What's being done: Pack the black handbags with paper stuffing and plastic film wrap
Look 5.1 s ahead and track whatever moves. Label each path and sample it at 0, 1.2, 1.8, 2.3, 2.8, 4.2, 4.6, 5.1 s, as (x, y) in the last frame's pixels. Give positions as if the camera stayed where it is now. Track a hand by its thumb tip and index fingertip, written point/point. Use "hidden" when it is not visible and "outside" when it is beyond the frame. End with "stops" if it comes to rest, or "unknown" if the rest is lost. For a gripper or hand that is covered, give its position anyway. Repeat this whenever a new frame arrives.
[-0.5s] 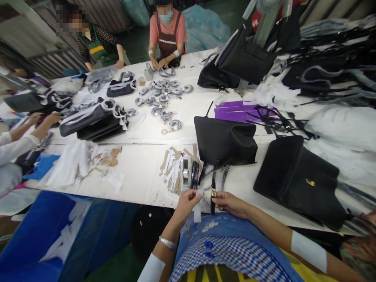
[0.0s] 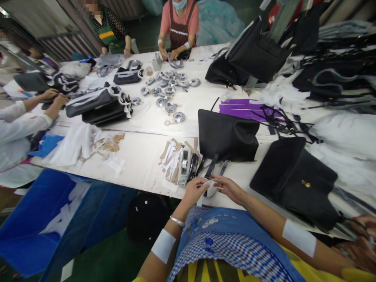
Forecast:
translucent protective strap sleeve: (203, 193) (196, 198) (199, 196) (205, 195) (207, 201) (208, 196) (208, 193) (210, 188)
left hand: (211, 186)/(210, 186) (200, 188)/(202, 188) (203, 189)/(204, 188) (207, 186)/(209, 185) (211, 189)/(212, 190) (213, 185)/(213, 184) (214, 183)/(213, 181) (215, 181)/(214, 179)
right hand: (213, 179)/(209, 178) (218, 168)/(218, 168) (218, 168)/(218, 167) (212, 177)/(211, 177) (214, 173)/(214, 179) (213, 176)/(217, 178) (215, 170)/(214, 176) (215, 171)/(219, 174)

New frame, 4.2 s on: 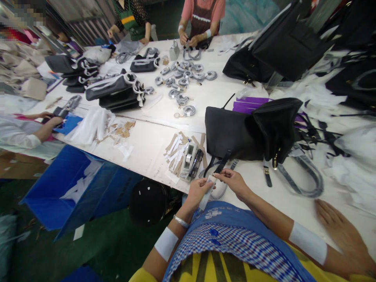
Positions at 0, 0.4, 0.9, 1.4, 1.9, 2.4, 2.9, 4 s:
translucent protective strap sleeve: (207, 193) (208, 190) (210, 186) (212, 184) (215, 180) (221, 175) (223, 171) (229, 166)
left hand: (214, 183)/(214, 182) (215, 181)/(215, 180) (216, 179)/(216, 177) (216, 177)/(216, 176) (219, 174)/(217, 174) (225, 172)/(223, 172) (226, 161)/(225, 163) (234, 156)/(232, 160)
right hand: (215, 174)/(219, 177) (218, 168)/(217, 174) (218, 170)/(222, 173) (219, 170)/(223, 174) (223, 164)/(222, 169) (228, 160)/(226, 164) (227, 161)/(226, 166) (219, 201)/(215, 205)

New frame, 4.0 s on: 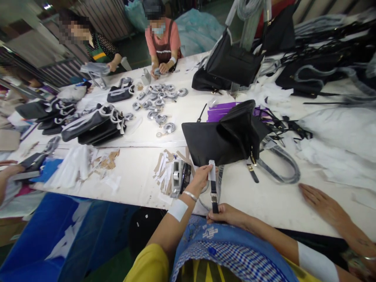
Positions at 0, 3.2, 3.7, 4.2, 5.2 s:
black handbag with wrapped handles: (211, 143) (210, 143) (217, 131) (221, 153) (227, 153)
translucent protective strap sleeve: (213, 175) (210, 169) (214, 137) (213, 140) (235, 137)
left hand: (215, 164)/(215, 168) (196, 147)/(193, 143) (188, 127)/(190, 129) (187, 140)/(196, 146) (210, 154)/(218, 144)
right hand: (209, 215)/(208, 220) (230, 150)/(241, 148) (249, 113)/(250, 121) (253, 134)/(255, 139) (268, 148)/(267, 147)

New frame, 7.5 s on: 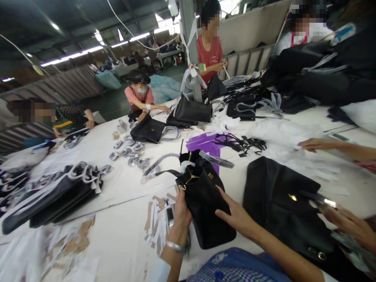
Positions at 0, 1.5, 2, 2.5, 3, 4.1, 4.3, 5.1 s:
black handbag with wrapped handles: (206, 204) (217, 179) (215, 184) (212, 187) (213, 189) (205, 184) (206, 183) (204, 181)
translucent protective strap sleeve: hidden hidden (209, 159) (210, 162) (211, 163) (202, 163) (203, 162) (202, 159)
left hand: (183, 185)/(187, 180) (196, 168)/(192, 159) (194, 195)/(193, 192) (187, 181)/(184, 186) (196, 171)/(188, 170) (181, 169)/(182, 171) (182, 169)/(182, 169) (193, 201)/(193, 185)
right hand: (216, 209)/(216, 185) (242, 187)/(233, 187) (244, 185)/(234, 183) (236, 184)/(237, 182) (232, 187)/(237, 189) (226, 180)/(230, 188) (226, 179)/(228, 185) (227, 192)/(227, 185)

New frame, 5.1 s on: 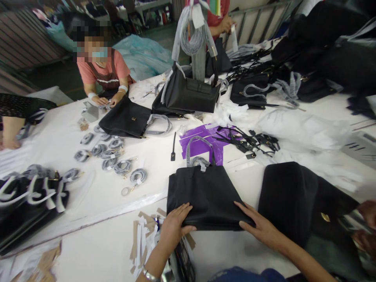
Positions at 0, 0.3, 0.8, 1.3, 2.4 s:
black handbag with wrapped handles: (206, 198) (208, 200) (208, 199) (208, 200) (216, 223)
translucent protective strap sleeve: (203, 167) (203, 166) (203, 166) (205, 167) (216, 189)
thin black leather tag strap: hidden hidden (227, 146) (236, 180) hidden
left hand: (193, 229)/(192, 207) (192, 231)/(193, 209) (192, 233)/(193, 208) (221, 235)/(221, 206) (238, 265)/(241, 249)
right hand: (239, 220)/(236, 203) (245, 165)/(242, 162) (235, 147)/(236, 147) (238, 183)/(237, 188) (268, 228)/(262, 227)

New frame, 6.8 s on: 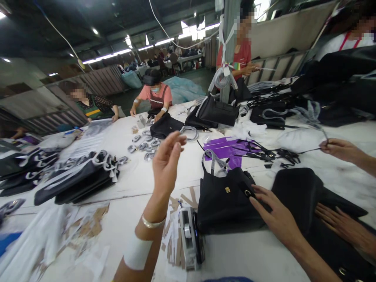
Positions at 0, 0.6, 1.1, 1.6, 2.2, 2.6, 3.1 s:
black handbag with wrapped handles: (229, 201) (229, 198) (228, 187) (228, 193) (230, 197) (231, 194) (233, 198)
left hand: (181, 148)/(179, 136) (200, 162)/(202, 161) (202, 161)/(204, 164) unknown
right hand: (252, 199)/(250, 196) (243, 203)/(242, 202) unknown

